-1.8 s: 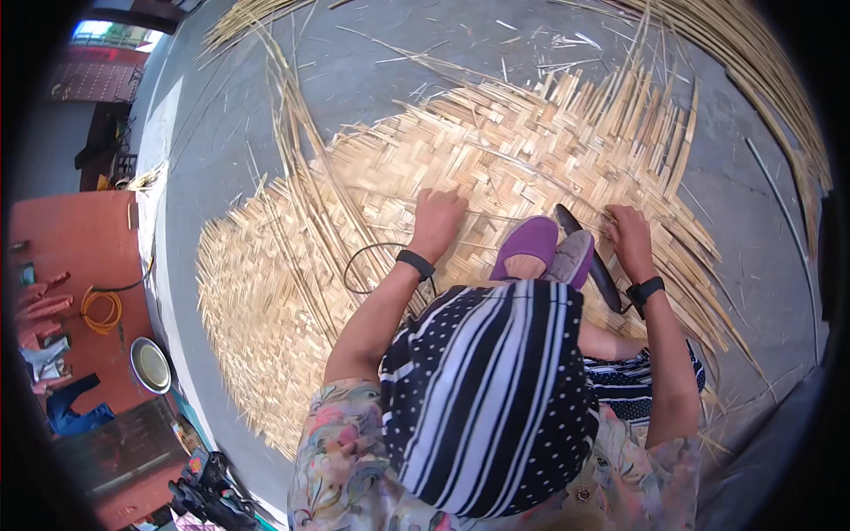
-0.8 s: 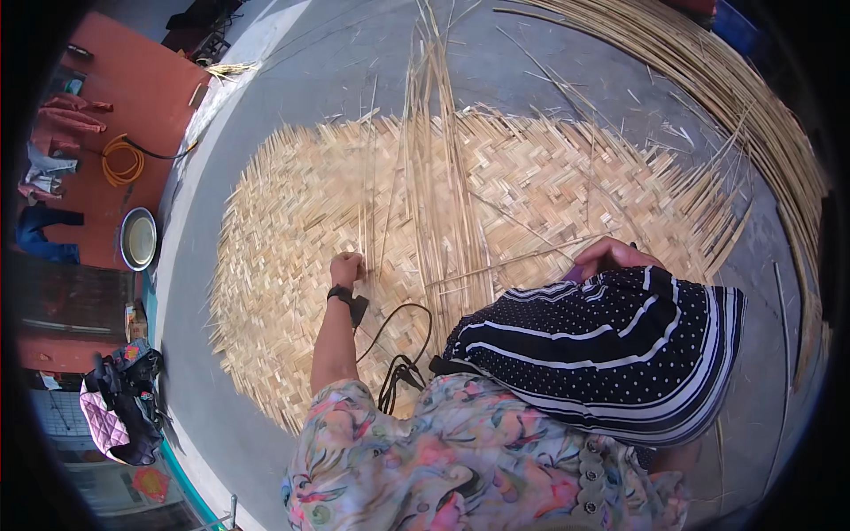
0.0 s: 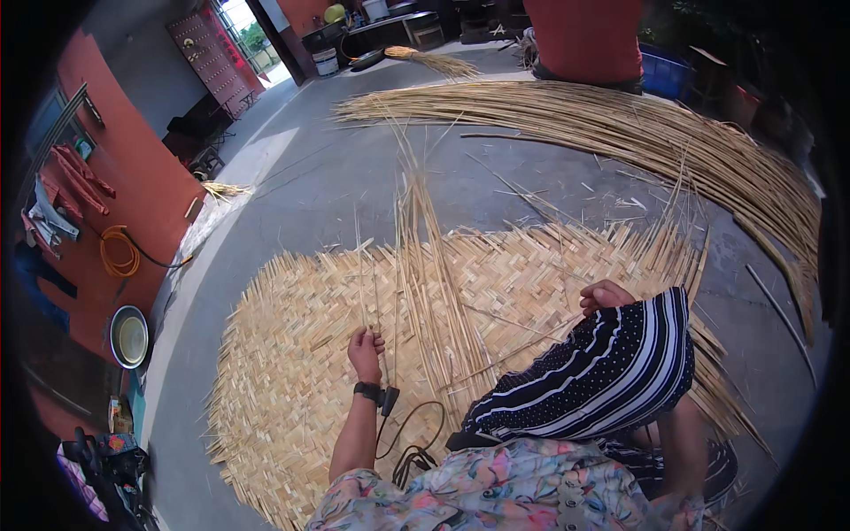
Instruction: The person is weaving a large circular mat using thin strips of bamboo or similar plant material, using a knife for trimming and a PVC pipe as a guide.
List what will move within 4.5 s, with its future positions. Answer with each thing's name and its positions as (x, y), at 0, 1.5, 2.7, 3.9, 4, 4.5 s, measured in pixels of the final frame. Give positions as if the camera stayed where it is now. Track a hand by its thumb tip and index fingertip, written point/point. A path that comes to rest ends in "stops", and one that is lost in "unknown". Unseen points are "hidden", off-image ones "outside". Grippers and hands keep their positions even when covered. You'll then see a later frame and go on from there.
thin flat bamboo strip: (363, 285) (680, 304) (657, 292) (674, 291) (674, 291) (682, 247)
left hand: (379, 331)/(381, 327) (649, 321)/(642, 337) (651, 286)/(648, 283) (662, 250)/(658, 248) (662, 249)/(658, 246) (666, 246)/(665, 249)
right hand: (598, 289)/(587, 291) (642, 302)/(641, 299) (669, 312)/(673, 313) (683, 267)/(678, 269) (687, 265)/(678, 265) (684, 253)/(677, 256)

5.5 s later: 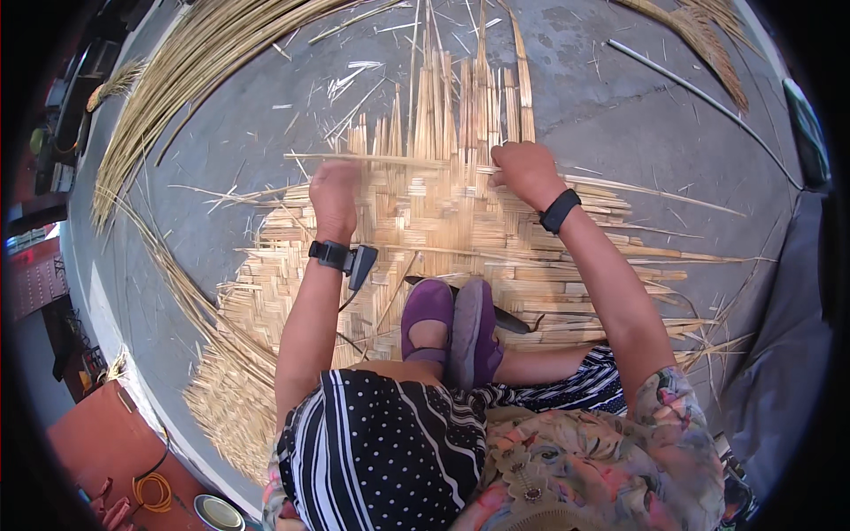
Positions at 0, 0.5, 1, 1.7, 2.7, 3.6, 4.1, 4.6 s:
thin flat bamboo strip: (478, 167) (451, 167) (472, 174) (498, 174) (461, 171) (386, 167) (405, 169) (416, 168)
left hand: (350, 165)/(350, 155) (410, 131)/(412, 126) (421, 132)/(425, 115) (422, 152)/(420, 137) (344, 168)/(344, 155) (369, 168)/(371, 158) (364, 169)/(365, 159) (365, 157)/(365, 148)
right hand: (499, 175)/(507, 168) (441, 178)/(438, 173) (444, 149)/(449, 146) (439, 160)/(445, 153) (435, 159)/(428, 144) (407, 242)/(381, 246) (374, 137)/(374, 135) (386, 167)/(382, 161)

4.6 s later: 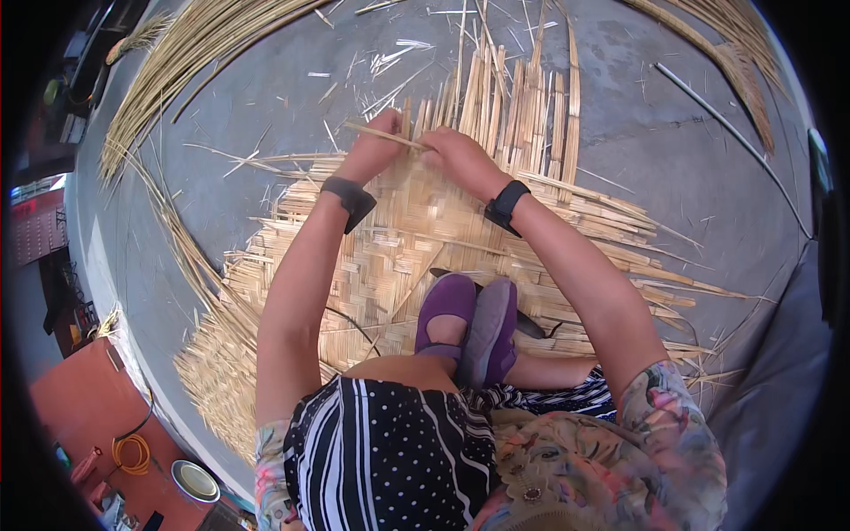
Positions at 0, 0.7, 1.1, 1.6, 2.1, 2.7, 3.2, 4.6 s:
thin flat bamboo strip: (465, 159) (482, 167) (488, 164) (500, 166) (499, 165) (503, 161) (586, 156) (576, 183)
left hand: (402, 139)/(403, 130) (409, 138)/(411, 124) (381, 153)/(381, 144) (334, 152)/(324, 142) (417, 193)/(427, 161) (394, 196)/(384, 170) (540, 169)/(541, 152) (524, 210)/(531, 182)
right hand: (426, 153)/(421, 145) (432, 141)/(434, 142) (461, 142)/(458, 128) (473, 193)/(474, 162) (474, 190)/(476, 163) (548, 175)/(544, 167) (593, 162)/(591, 155) (611, 192)/(610, 178)

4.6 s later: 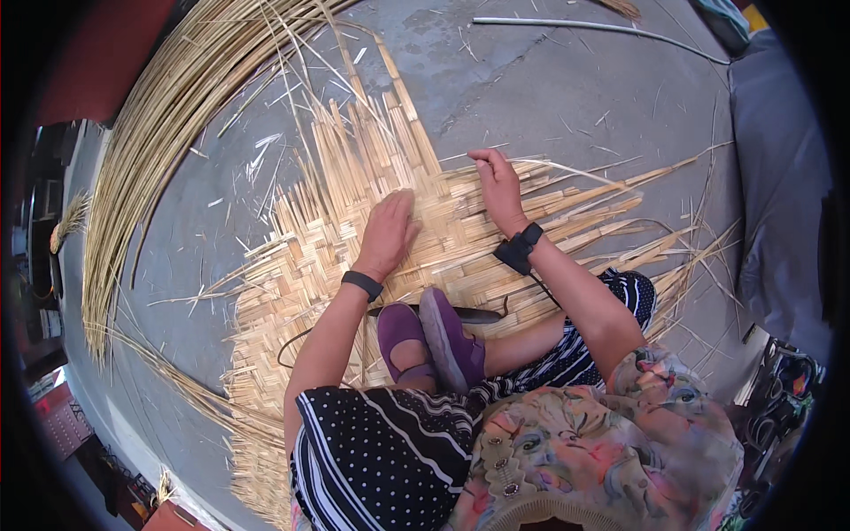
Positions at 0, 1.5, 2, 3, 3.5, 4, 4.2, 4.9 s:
thin flat bamboo strip: (445, 174) (418, 182) stops
long tapered bamboo strip: hidden hidden hidden (307, 468) (256, 472) (231, 449) (235, 449) (197, 447)
left hand: (416, 222)/(410, 196) (358, 244)/(333, 217) (362, 246)/(325, 217) (347, 473)/(345, 473) (292, 448)/(290, 444) (254, 418)/(249, 406) (262, 413)/(256, 397) (218, 410)/(208, 404)
right hand: (479, 161)/(472, 149) (455, 164)/(462, 160) (507, 160)/(528, 158) (410, 339)/(396, 330) (289, 412)/(280, 393) (302, 397)/(291, 381) (293, 412)/(285, 400) (290, 449)/(244, 414)

